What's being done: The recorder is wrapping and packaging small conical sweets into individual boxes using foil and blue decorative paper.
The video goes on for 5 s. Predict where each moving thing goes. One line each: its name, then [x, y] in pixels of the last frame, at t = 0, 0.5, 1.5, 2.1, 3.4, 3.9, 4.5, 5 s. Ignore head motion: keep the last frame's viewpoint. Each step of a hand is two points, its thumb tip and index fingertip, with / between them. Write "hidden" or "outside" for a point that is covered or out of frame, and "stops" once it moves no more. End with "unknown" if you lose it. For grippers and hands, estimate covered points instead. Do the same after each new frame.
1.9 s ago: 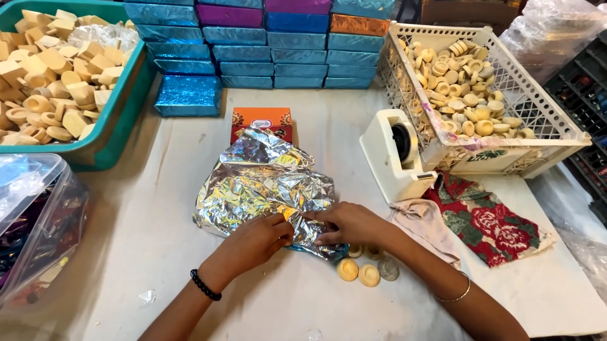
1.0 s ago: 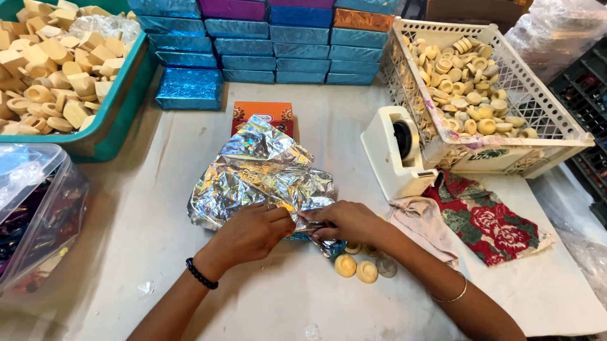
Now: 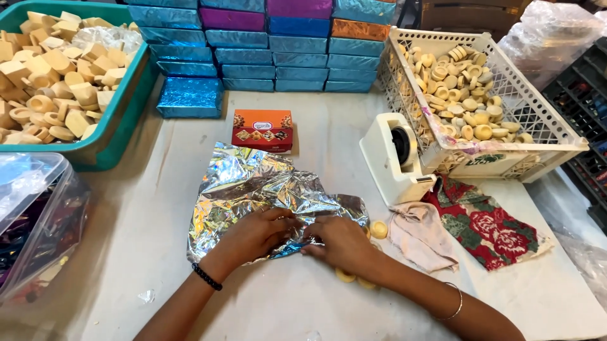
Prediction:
blue and silver foil wrapping sheet: [266, 201] [266, 203] [266, 203] [270, 213] [293, 225] [289, 227] [294, 232] [286, 225]
left hand: [287, 237]/[298, 225] [291, 237]/[302, 225] [291, 235]/[306, 219] [304, 255]/[307, 219] [318, 284]/[327, 240] [309, 250]/[315, 218] [312, 252]/[312, 212] [301, 234]/[287, 198]
right hand: [303, 255]/[308, 243] [305, 249]/[300, 243] [310, 268]/[306, 266] [329, 225]/[325, 211] [343, 192]/[341, 186] [325, 201]/[327, 194] [323, 196]/[327, 193] [343, 184]/[342, 173]

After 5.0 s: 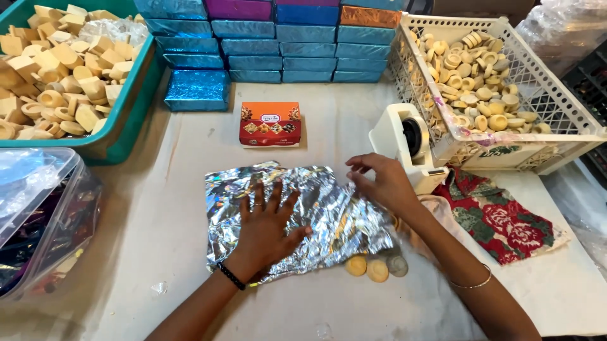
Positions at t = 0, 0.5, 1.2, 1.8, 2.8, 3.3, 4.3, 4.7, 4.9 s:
blue and silver foil wrapping sheet: [294, 220] [263, 205] [228, 192] [221, 188] [209, 193] [252, 175] [297, 173] [302, 169] [306, 174]
small orange and red sweet box: [270, 124] [270, 124] [258, 117] [271, 120] [306, 154] [326, 100] [297, 138] [310, 157] [318, 156]
left hand: [309, 229]/[295, 192] [251, 192]/[238, 167] [250, 198]/[248, 169] [251, 198]/[248, 169] [250, 199]/[246, 170] [299, 153]/[280, 135] [326, 220]/[316, 190] [296, 232]/[293, 208] [277, 239]/[281, 216]
right hand: [351, 178]/[351, 166] [345, 198]/[333, 180] [287, 120]/[279, 98] [278, 128]/[269, 91] [318, 157]/[319, 117] [335, 108]/[349, 70] [313, 149]/[306, 126] [339, 188]/[322, 163] [371, 214]/[349, 193]

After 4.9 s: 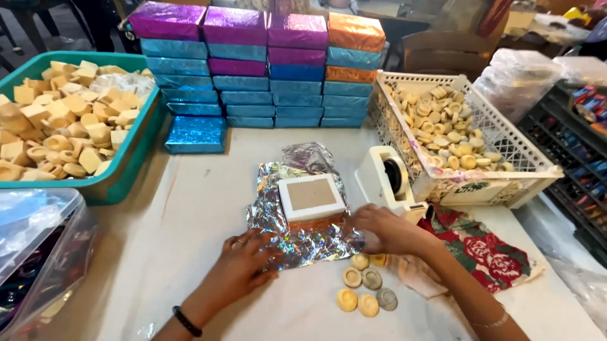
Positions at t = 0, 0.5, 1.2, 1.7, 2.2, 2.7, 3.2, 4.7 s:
blue and silver foil wrapping sheet: [303, 214] [305, 218] [306, 219] [310, 202] [312, 202] [315, 197] [314, 204] [304, 202]
small orange and red sweet box: [311, 200] [311, 200] [311, 200] [311, 200] [311, 200] [323, 189] [322, 192] hidden
left hand: [276, 278]/[280, 255] [268, 274]/[270, 264] [268, 271]/[271, 261] [259, 223]/[262, 217] [282, 201]/[273, 180] [319, 194]/[315, 176] [322, 196]/[317, 182] [299, 187]/[307, 182]
right hand: [364, 252]/[344, 232] [365, 249]/[362, 241] [369, 248]/[367, 241] [358, 203]/[359, 200] [350, 197]/[353, 188] [349, 215]/[359, 187] [345, 160]/[333, 150] [333, 201]/[330, 195]

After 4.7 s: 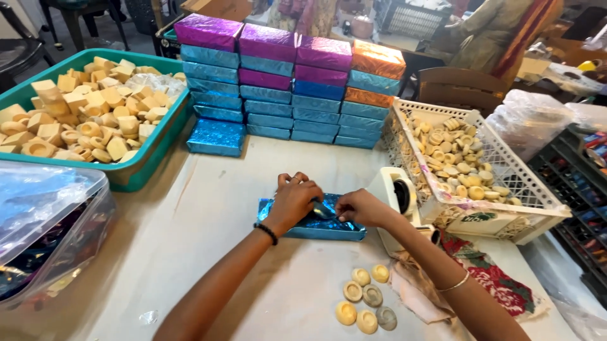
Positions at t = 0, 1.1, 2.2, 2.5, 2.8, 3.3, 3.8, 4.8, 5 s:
left hand: [310, 202]/[318, 198] [310, 240]/[323, 222] [314, 238]/[322, 221] [314, 239]/[322, 221] [314, 238]/[323, 221] [313, 238]/[322, 221] [314, 237]/[322, 220] [314, 234]/[325, 217] [315, 234]/[325, 216]
right hand: [342, 220]/[340, 213] [431, 221]/[427, 217] [432, 234]/[426, 235] [431, 236]/[426, 240] [430, 236]/[423, 237] [425, 239]/[422, 238] [424, 238]/[424, 237] [340, 219]/[349, 220] [341, 218]/[357, 211]

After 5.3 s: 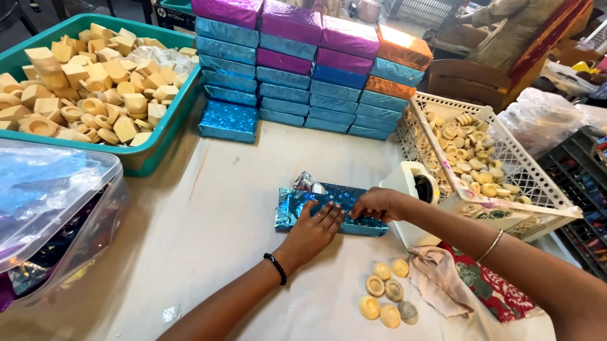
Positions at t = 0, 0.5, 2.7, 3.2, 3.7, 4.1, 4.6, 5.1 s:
small orange and red sweet box: hidden hidden hidden hidden [322, 206] [327, 206] [330, 205] [339, 213]
right hand: [350, 215]/[364, 210] [352, 216]/[359, 216] [371, 234]/[379, 210] [353, 203]/[345, 197] [340, 209]/[339, 204] [349, 220]/[354, 186] [352, 226]/[358, 185] [373, 214]/[361, 186]

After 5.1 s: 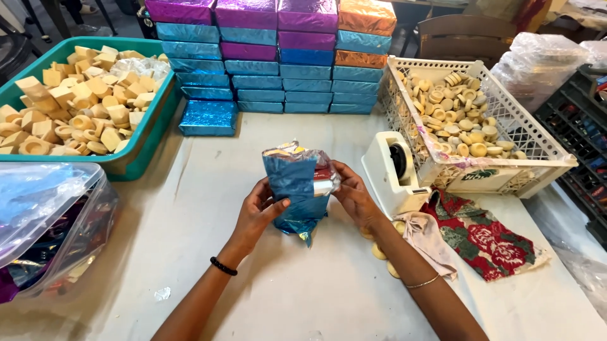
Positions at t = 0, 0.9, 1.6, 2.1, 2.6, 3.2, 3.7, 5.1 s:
blue and silver foil wrapping sheet: [300, 189] [301, 193] [294, 194] [294, 198] [296, 201] [294, 195] [297, 198] [299, 196]
small orange and red sweet box: [304, 189] [305, 192] [297, 193] [296, 197] [298, 201] [296, 197] [299, 199] [301, 199]
left hand: [287, 201]/[283, 177] [291, 205]/[286, 181] [286, 182]/[287, 174] [283, 173]/[288, 178] [283, 152]/[292, 150] [262, 174]/[281, 173] [264, 177]/[283, 170] [267, 176]/[287, 178]
right hand: [338, 186]/[328, 161] [347, 176]/[338, 174] [323, 188]/[316, 167] [317, 190]/[310, 162] [314, 197]/[295, 188] stops

